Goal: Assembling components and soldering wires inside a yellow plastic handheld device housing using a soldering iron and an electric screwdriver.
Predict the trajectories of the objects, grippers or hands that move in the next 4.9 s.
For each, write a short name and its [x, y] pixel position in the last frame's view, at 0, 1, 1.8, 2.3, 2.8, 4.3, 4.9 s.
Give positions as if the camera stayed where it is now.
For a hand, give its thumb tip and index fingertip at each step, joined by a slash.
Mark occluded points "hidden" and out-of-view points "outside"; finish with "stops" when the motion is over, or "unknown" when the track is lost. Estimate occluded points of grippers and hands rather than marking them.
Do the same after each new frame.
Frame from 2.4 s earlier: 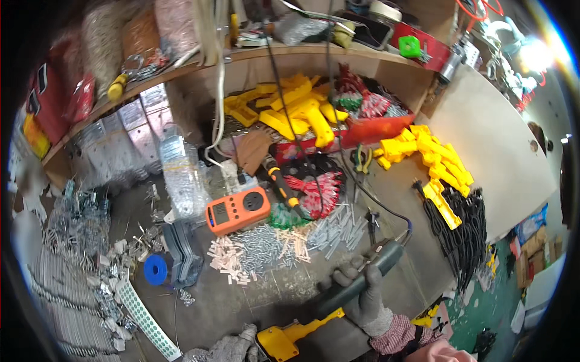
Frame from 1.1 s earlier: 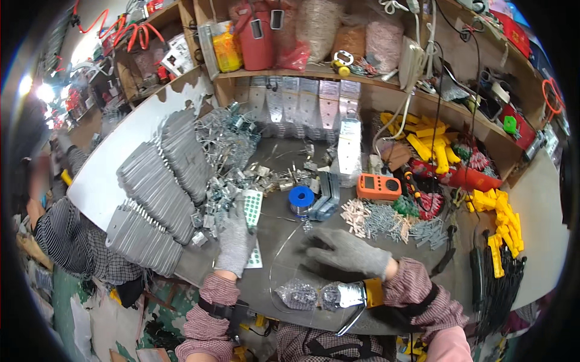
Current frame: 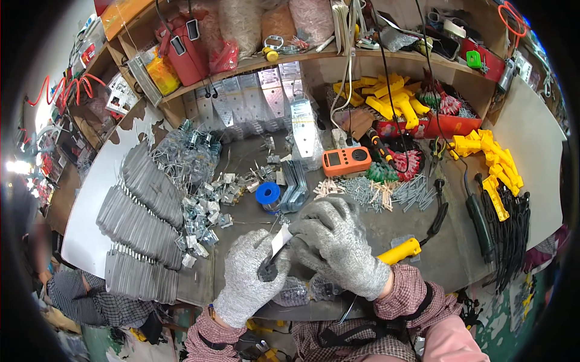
dark green electric screwdriver: [480, 228] [480, 228] [480, 228] [475, 218] [468, 224] [477, 226] [480, 226]
yellow-handled heating tool with black cord: [381, 260] [381, 260] [377, 259] [375, 263] [369, 276] [365, 269] [374, 277]
sheet of green dot stickers: [281, 240] [250, 228] [259, 231] stops
left hand: [286, 257]/[278, 238] [250, 213]/[238, 186] [305, 302]/[310, 275] [314, 309]/[311, 273] [392, 262]/[385, 245] [395, 258]/[384, 243] [398, 269]/[392, 246]
right hand: [299, 247]/[296, 228] [318, 218]/[321, 211] [426, 241]/[423, 224] [468, 224]/[476, 207] [490, 228]/[457, 182] [494, 209]/[463, 197] [449, 191]/[452, 180]

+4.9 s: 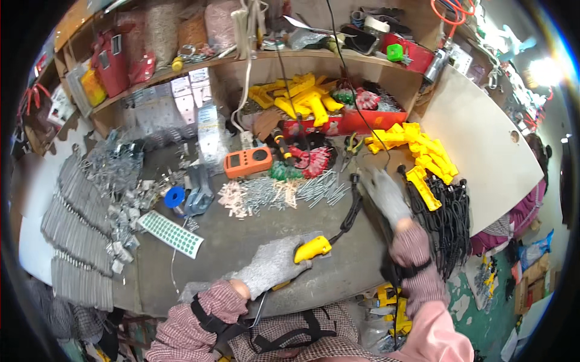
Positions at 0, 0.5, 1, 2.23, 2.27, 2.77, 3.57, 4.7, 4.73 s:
yellow-handled heating tool with black cord: [283, 274] [238, 283] outside hidden hidden hidden hidden hidden hidden
plastic-wrapped metal heating plate with wires: hidden hidden hidden hidden hidden [117, 130] [258, 281] [236, 284] [235, 285]
forked metal stand bracket: hidden hidden hidden hidden hidden hidden [207, 192] [270, 185] [283, 192]
left hand: [314, 266]/[306, 243] [259, 177]/[245, 132] outside [137, 143]/[133, 136] [137, 130]/[133, 124] [114, 135]/[107, 126] [259, 294]/[255, 263] [277, 275]/[278, 250] [282, 280]/[286, 256]
right hand: [371, 186]/[374, 175] [317, 72]/[296, 19] [331, 216]/[318, 211] [314, 246]/[309, 246] [315, 245]/[309, 246] [310, 245]/[305, 245] [220, 202]/[214, 193] [278, 215]/[263, 203] [294, 227]/[277, 216]

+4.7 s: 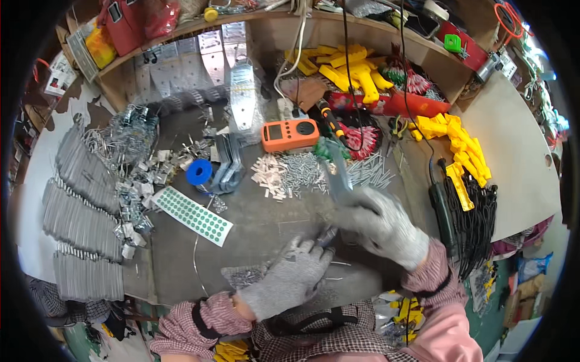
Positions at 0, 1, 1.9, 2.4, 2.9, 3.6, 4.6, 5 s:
plastic-wrapped metal heating plate with wires: [267, 279] [272, 273] [272, 277] [267, 275] [267, 274] [272, 277] [259, 258] hidden
forked metal stand bracket: [338, 181] [343, 223] [300, 239] [289, 236] [292, 237] [297, 233] [281, 234] hidden
left hand: [320, 274]/[325, 248] [334, 267]/[328, 257] [321, 285]/[319, 251] [327, 277]/[331, 255] [330, 273]/[339, 256] [331, 284]/[333, 247] [322, 281]/[324, 256] [323, 284]/[326, 254]
right hand: [345, 222]/[331, 210] [361, 259]/[351, 252] [325, 274]/[320, 258] [380, 125]/[383, 118] [382, 173]/[379, 165] [335, 269]/[337, 260] [454, 173]/[455, 158] [443, 137]/[451, 138]

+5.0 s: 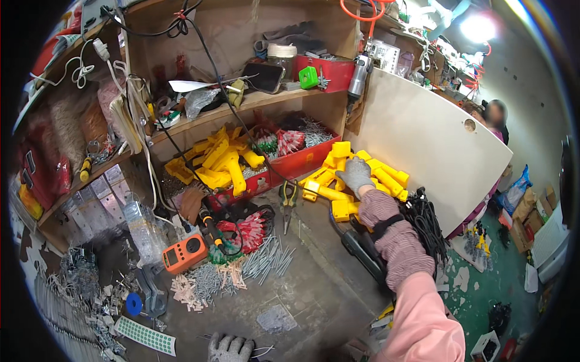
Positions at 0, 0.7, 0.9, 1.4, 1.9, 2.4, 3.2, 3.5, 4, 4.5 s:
yellow plastic handle housing: hidden hidden hidden hidden [380, 173] [353, 249] [280, 329] [275, 331] stops
left hand: outside/[251, 343] outside/[251, 343] outside/[252, 343] outside/[249, 343] outside/[249, 344] outside/[250, 337] [274, 359]/[271, 336] [259, 284]/[258, 278] [259, 301]/[260, 291] [269, 319]/[269, 313]
right hand: [339, 173]/[349, 167] [355, 175]/[364, 169] [346, 182]/[349, 175] [373, 190]/[374, 183] [371, 172]/[372, 165] [349, 256]/[340, 242] [315, 249]/[320, 244] [293, 228]/[295, 214] [305, 322]/[299, 318] [291, 342]/[281, 342]

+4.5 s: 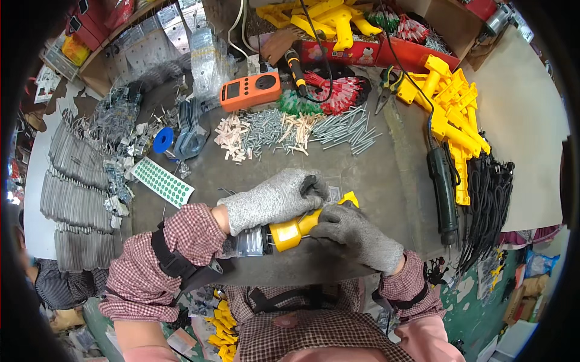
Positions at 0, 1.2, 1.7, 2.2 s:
left hand: [317, 202]/[321, 194] [293, 225]/[306, 209] [285, 231]/[301, 210] [286, 231]/[303, 210]

